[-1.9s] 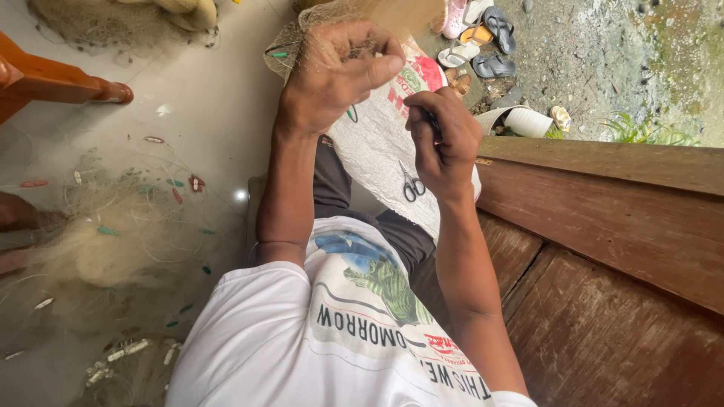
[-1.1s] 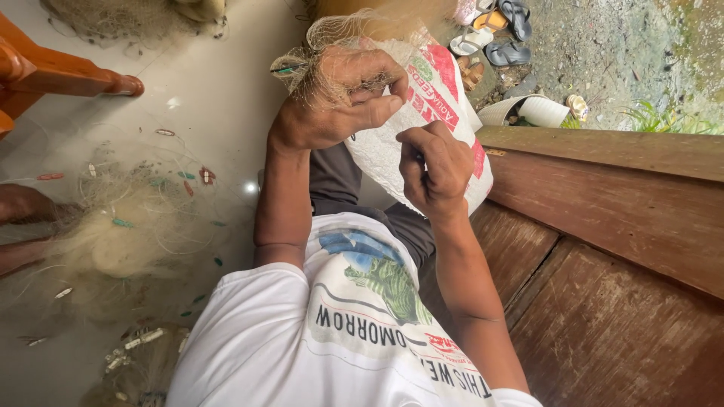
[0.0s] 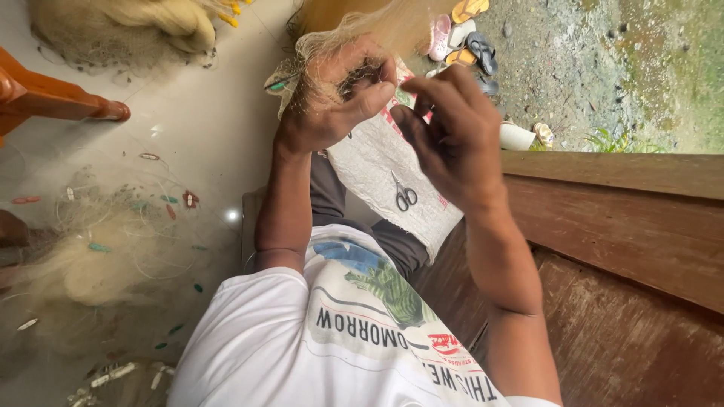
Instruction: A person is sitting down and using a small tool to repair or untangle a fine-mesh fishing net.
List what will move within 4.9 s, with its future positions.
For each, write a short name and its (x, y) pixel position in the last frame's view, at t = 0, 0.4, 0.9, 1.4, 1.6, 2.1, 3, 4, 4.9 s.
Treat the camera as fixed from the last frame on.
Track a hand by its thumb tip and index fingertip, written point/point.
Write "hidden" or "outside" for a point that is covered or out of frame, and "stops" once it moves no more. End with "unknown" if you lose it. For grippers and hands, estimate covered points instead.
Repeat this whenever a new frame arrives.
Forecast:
fine-mesh fishing net: (322, 62) (316, 56) (321, 62) (301, 42) (304, 39) (316, 32) (313, 18) (329, 31) (334, 52)
black netting needle: hidden hidden hidden hidden hidden hidden hidden (447, 37) (433, 50)
left hand: (389, 84)/(390, 87) (381, 74)/(384, 68) (400, 81)/(400, 82) (373, 57)/(382, 51) (382, 46)/(382, 41) (377, 62)/(384, 60) (371, 31)/(370, 37) (400, 47)/(403, 52) (414, 54)/(410, 56)
right hand: (400, 103)/(405, 88) (417, 110)/(410, 103) (402, 121)/(396, 110) (403, 95)/(403, 97) (395, 98)/(398, 90) (395, 100)/(396, 95) (485, 25)/outside (449, 28)/(445, 27) (459, 33)/(450, 49)

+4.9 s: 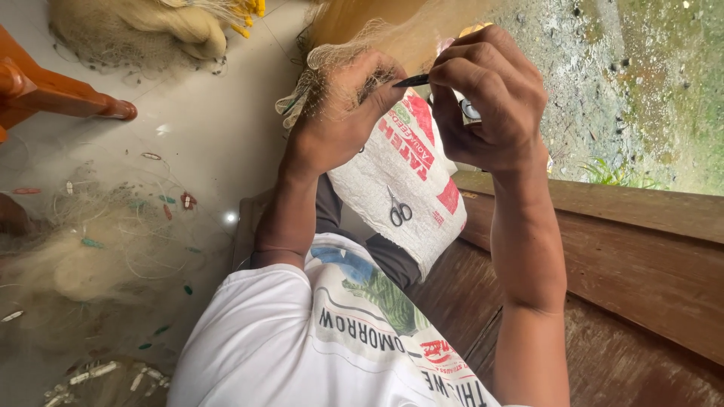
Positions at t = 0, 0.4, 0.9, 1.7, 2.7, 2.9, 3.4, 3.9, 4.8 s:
fine-mesh fishing net: (328, 74) (325, 73) (323, 69) (329, 63) (337, 62) (339, 62) (340, 63) (337, 67) (335, 65)
black netting needle: (421, 80) (427, 79) (417, 73) (431, 91) (460, 81) (464, 76) (465, 67) (476, 112) (466, 81)
right hand: (445, 66)/(436, 80) (437, 81)/(454, 61) (431, 76)/(442, 56) (430, 89)/(427, 72) (446, 69)/(424, 67) (434, 74)/(425, 76) (425, 77)/(431, 88) (465, 119)/(466, 76) (434, 65)/(437, 76)

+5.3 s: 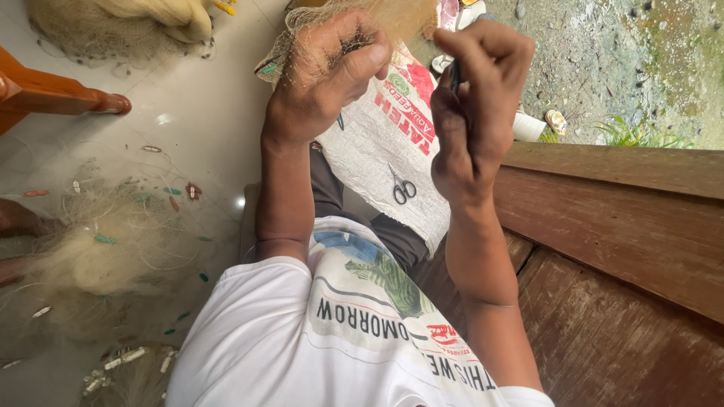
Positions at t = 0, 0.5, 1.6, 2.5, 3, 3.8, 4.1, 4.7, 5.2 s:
fine-mesh fishing net: (305, 45) (308, 47) (311, 53) (319, 49) (318, 48) (359, 55) (366, 54) (348, 58) (323, 88)
black netting needle: (455, 75) (419, 59) (422, 58) (452, 78) (438, 103) (441, 136) (439, 140) (427, 145) (395, 178)
left hand: (383, 47)/(375, 70) (389, 53)/(385, 67) (395, 61)/(390, 69) (396, 59)/(386, 75) (388, 65)/(388, 68) (428, 68)/(408, 81) (433, 65)/(416, 76) (404, 80)/(404, 77) (376, 110)/(373, 108)
right hand: (450, 89)/(439, 37) (426, 67)/(425, 48) (429, 59)/(446, 25) (420, 79)/(432, 56) (418, 93)/(421, 97) (426, 127)/(428, 125) (425, 130)/(425, 130) (415, 137)/(413, 134) (389, 169)/(377, 169)

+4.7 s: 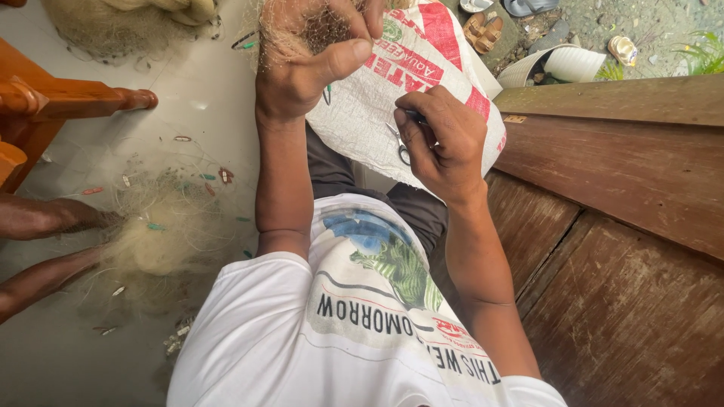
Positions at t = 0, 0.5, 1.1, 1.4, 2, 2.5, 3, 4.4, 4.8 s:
fine-mesh fishing net: (294, 29) (275, 70) (242, 62) (193, 66) (195, 64) (214, 66) (211, 75) (298, 30) (275, 46)
black netting needle: (416, 118) (389, 157) (383, 160) (367, 142) hidden hidden (404, 102) (402, 135) (332, 150)
left hand: (365, 45)/(369, 41) (342, 87)/(341, 84) (310, 73)/(314, 71) (267, 45)/(280, 54) (267, 40)/(257, 61) (299, 61)/(302, 68) (287, 64)/(290, 71) (357, 51)/(370, 59) (338, 56)/(345, 59)
right hand: (401, 109)/(398, 107) (381, 147)/(368, 149) (375, 153)/(361, 153) (349, 134)/(343, 131) (370, 132)/(365, 129) (379, 131)/(373, 125) (394, 109)/(394, 83) (410, 182)/(409, 136) (332, 176)/(330, 162)

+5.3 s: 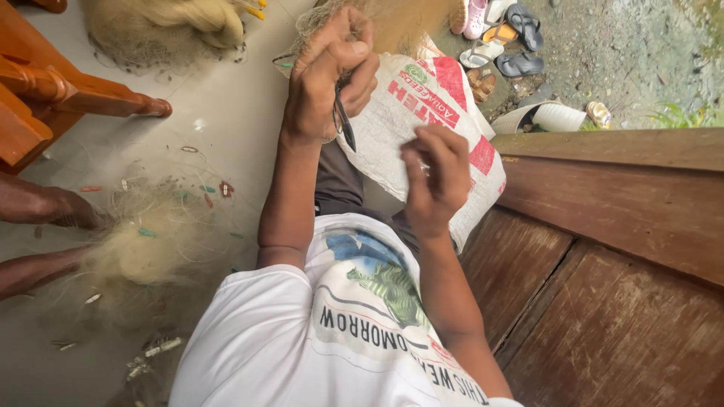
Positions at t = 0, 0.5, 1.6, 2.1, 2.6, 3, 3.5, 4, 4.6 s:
fine-mesh fishing net: (317, 25) (294, 35) (243, 58) (248, 61) (258, 60) (265, 62) (288, 66) (290, 70) (309, 70)
black netting needle: (344, 116) (365, 111) (327, 140) (326, 150) (333, 156) (339, 152) (363, 155) (368, 156) (476, 148)
small black-handled scissors: hidden (421, 177) (373, 97) (373, 98) (377, 101) (397, 113) (424, 178) (429, 190) (414, 194)
left hand: (363, 45)/(368, 48) (347, 39)/(355, 45) (311, 47)/(322, 54) (316, 57)/(333, 59) (325, 60)/(338, 60) (326, 61)/(339, 60) (352, 69)/(353, 71) (359, 71)/(360, 64) (374, 64)/(379, 63)
right hand: (413, 151)/(419, 131) (425, 186)/(429, 175) (396, 116)/(370, 86) (393, 118)/(373, 82) (395, 120)/(374, 91) (412, 133)/(391, 107) (425, 189)/(430, 174) (427, 200)/(436, 183) (491, 146)/(469, 139)

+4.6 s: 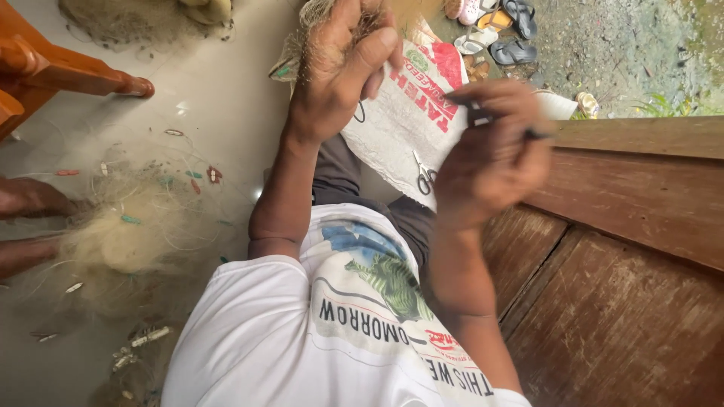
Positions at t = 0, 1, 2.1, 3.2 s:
fine-mesh fishing net: (317, 36) (322, 26) (325, 13) (320, 7)
black netting needle: (498, 122) hidden (522, 1) (470, 55)
left hand: (388, 31)/(393, 31) (407, 24)/(404, 28) (413, 14)/(407, 19) (403, 12)/(401, 12)

